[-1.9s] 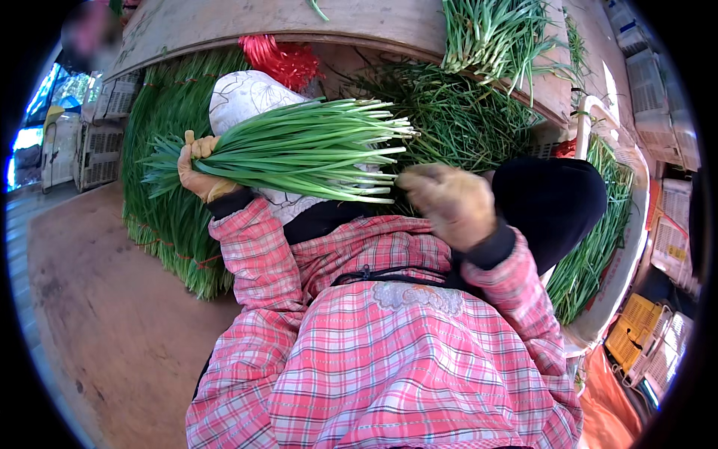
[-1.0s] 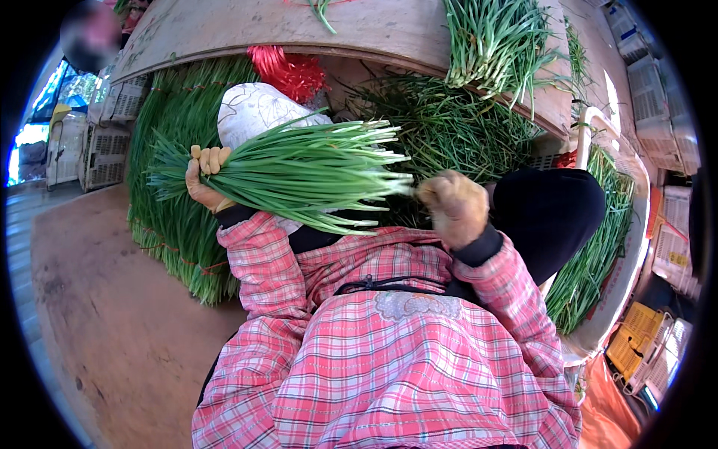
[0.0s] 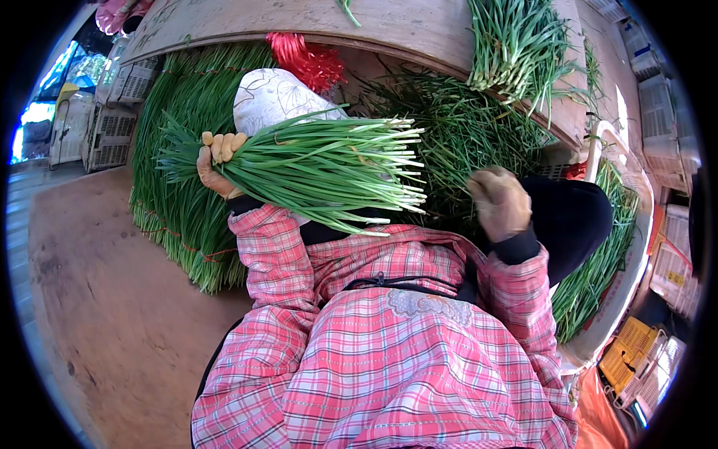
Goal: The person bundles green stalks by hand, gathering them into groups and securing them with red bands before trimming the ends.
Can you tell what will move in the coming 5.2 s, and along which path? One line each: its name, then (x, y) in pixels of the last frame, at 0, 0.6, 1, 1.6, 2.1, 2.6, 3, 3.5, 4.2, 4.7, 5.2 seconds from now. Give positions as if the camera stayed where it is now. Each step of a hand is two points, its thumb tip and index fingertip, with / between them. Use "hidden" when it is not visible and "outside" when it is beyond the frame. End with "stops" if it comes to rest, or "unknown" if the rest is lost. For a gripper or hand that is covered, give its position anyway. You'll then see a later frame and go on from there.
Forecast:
left hand: (203, 150)/(203, 139) (204, 149)/(207, 140) (205, 148)/(207, 141) (205, 148)/(207, 141) (205, 149)/(206, 144) (208, 146)/(210, 153) (207, 146)/(210, 158) (207, 149)/(208, 154) (197, 156)/(204, 169) (202, 148)/(208, 167) (204, 153)/(210, 172)
right hand: (467, 186)/(474, 180) (432, 195)/(433, 187) (426, 178)/(435, 161) (407, 173)/(415, 169) (449, 225)/(451, 218) (415, 171)/(421, 170) (388, 196)/(388, 187) (392, 202)/(399, 184) (395, 193)/(389, 180) (396, 214)/(397, 196) (462, 196)/(464, 199)

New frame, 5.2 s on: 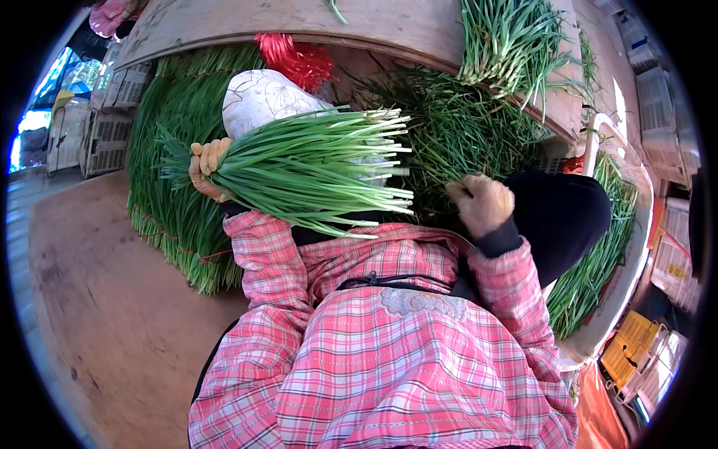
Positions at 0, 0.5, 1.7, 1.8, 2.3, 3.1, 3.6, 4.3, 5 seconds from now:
bunch of green chive stalks: (294, 168) (296, 179) (278, 192) (273, 197) (270, 161) (288, 161) (290, 166) (266, 138) (272, 142)
left hand: (195, 159)/(202, 177) (198, 162)/(201, 171) (173, 184)/(183, 194) (170, 181)/(179, 192) (173, 153)/(176, 148) (188, 162)/(191, 165) (190, 157)/(190, 144) (167, 112)/(168, 99) (169, 141)/(176, 155)
right hand: (455, 192)/(457, 195) (427, 169)/(422, 169) (383, 131)/(363, 116) (344, 145)/(318, 139) (399, 164)/(402, 134) (373, 130)/(369, 120) (371, 146)/(376, 130) (379, 131)/(380, 137) (398, 124)/(407, 100)

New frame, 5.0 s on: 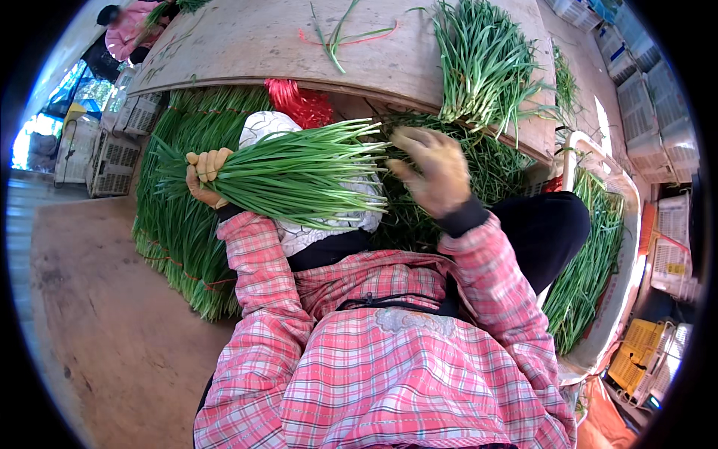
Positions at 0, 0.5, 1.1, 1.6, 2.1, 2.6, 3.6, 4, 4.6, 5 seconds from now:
bunch of green chive stalks: (283, 174) (289, 187) (290, 184) (296, 186) (294, 185) (295, 186) (296, 185) (280, 178) (300, 184) (298, 187)
left hand: (191, 162)/(196, 176) (209, 163)/(211, 170) (210, 159)/(213, 171) (212, 164)/(215, 180) (209, 162)/(213, 172) (208, 169)/(215, 180) (214, 163)/(217, 173) (212, 164)/(215, 159) (213, 168)/(214, 177) (210, 171)/(212, 173)
right hand: (392, 160)/(400, 139) (382, 210)/(390, 201) (361, 166)/(370, 168) (446, 182)/(452, 173) (372, 161)/(375, 137) (437, 164)/(445, 152) (367, 204)/(367, 182) (281, 211)/(272, 195) (406, 162)/(394, 149) (380, 199)/(357, 183)

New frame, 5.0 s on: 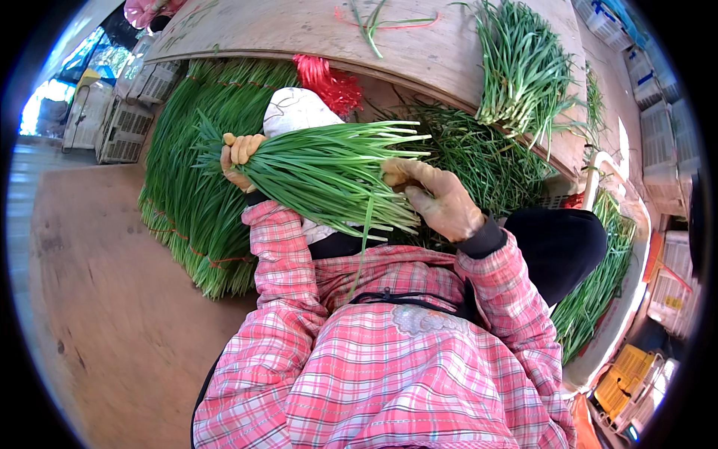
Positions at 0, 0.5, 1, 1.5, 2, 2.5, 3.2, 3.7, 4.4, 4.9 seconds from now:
bunch of green chive stalks: (319, 171) (320, 173) (320, 170) (321, 163) (326, 158) (330, 163) (322, 167) (322, 119) (489, 109) (470, 106)
left hand: (227, 146)/(229, 148) (227, 148)/(229, 158) (229, 145)/(230, 162) (228, 148)/(230, 154) (237, 143)/(234, 149) (236, 145)/(238, 139) (218, 146)/(217, 136) (299, 64)/(316, 58) outside (436, 191)/(449, 167)
right hand: (408, 193)/(387, 175) (502, 197)/(505, 197) (437, 155)/(434, 154) (435, 165)/(431, 168) (399, 171)/(393, 152) (407, 163)/(397, 155) (440, 174)/(435, 176) (408, 213)/(442, 124) (481, 124)/(446, 83) (468, 92)/(445, 84)

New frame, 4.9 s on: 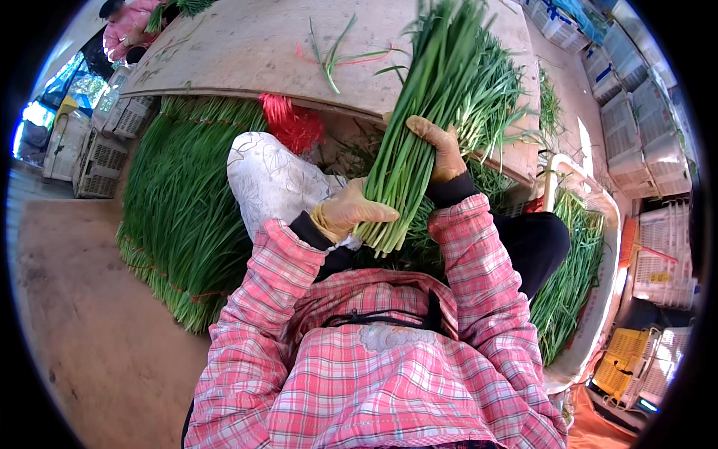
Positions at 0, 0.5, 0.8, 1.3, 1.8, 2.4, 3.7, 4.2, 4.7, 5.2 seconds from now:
bunch of green chive stalks: (417, 132) (396, 137) (392, 137) (396, 138) (396, 131) (392, 139) (294, 168) (282, 165) (278, 166) (294, 170)
left hand: (392, 214)/(404, 191) (386, 189)/(402, 191) (395, 210)/(401, 197) (391, 209)/(400, 197) (394, 212)/(392, 196) (393, 210)/(393, 197) (292, 268)/(292, 246) (278, 263)/(280, 243) (278, 259)/(278, 235) (285, 253)/(285, 235)
right hand: (414, 119)/(394, 114) (406, 187)/(408, 173) (412, 190)/(415, 180) (399, 206)/(410, 188) (401, 168)/(404, 143) (460, 219)/(464, 207) (361, 214)/(355, 207) (357, 171)/(363, 152) (379, 199)/(377, 201) (420, 189)/(421, 186)

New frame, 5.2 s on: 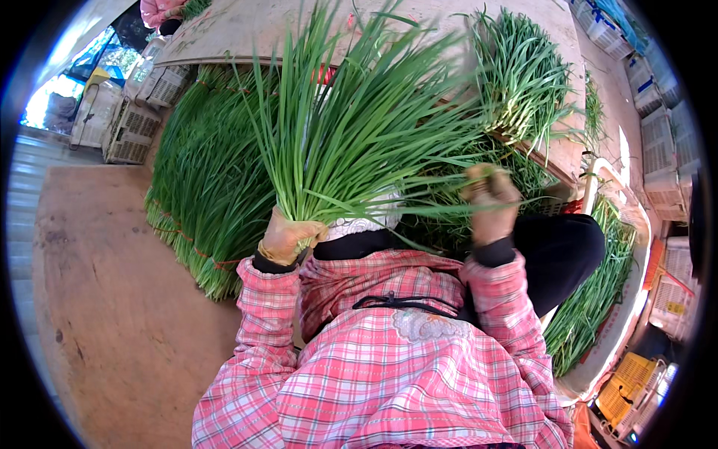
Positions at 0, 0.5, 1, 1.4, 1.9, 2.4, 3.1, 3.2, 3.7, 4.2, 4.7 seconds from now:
bunch of green chive stalks: (337, 140) (343, 132) (358, 111) (360, 108) (366, 107) (364, 117) (339, 135) (342, 135) (352, 131) (403, 150) (404, 131)
left hand: (320, 225)/(322, 206) (323, 218)/(331, 196) (336, 211)/(345, 186) (337, 223)/(345, 189) (344, 221)/(349, 180) (325, 226)/(328, 194) (287, 225)/(298, 197) (288, 225)/(298, 197) (303, 219)/(310, 196) (312, 204)/(313, 197) (321, 202)/(323, 195)
right hand: (466, 173)/(467, 170) (384, 242)/(382, 233) (350, 200)/(352, 200) (348, 210)/(345, 209) (350, 211)/(355, 211) (425, 160)/(422, 151) (499, 166)/(493, 164) (495, 165)/(489, 161) (469, 180)/(469, 179) (556, 163)/(557, 158) (530, 171)/(526, 160)

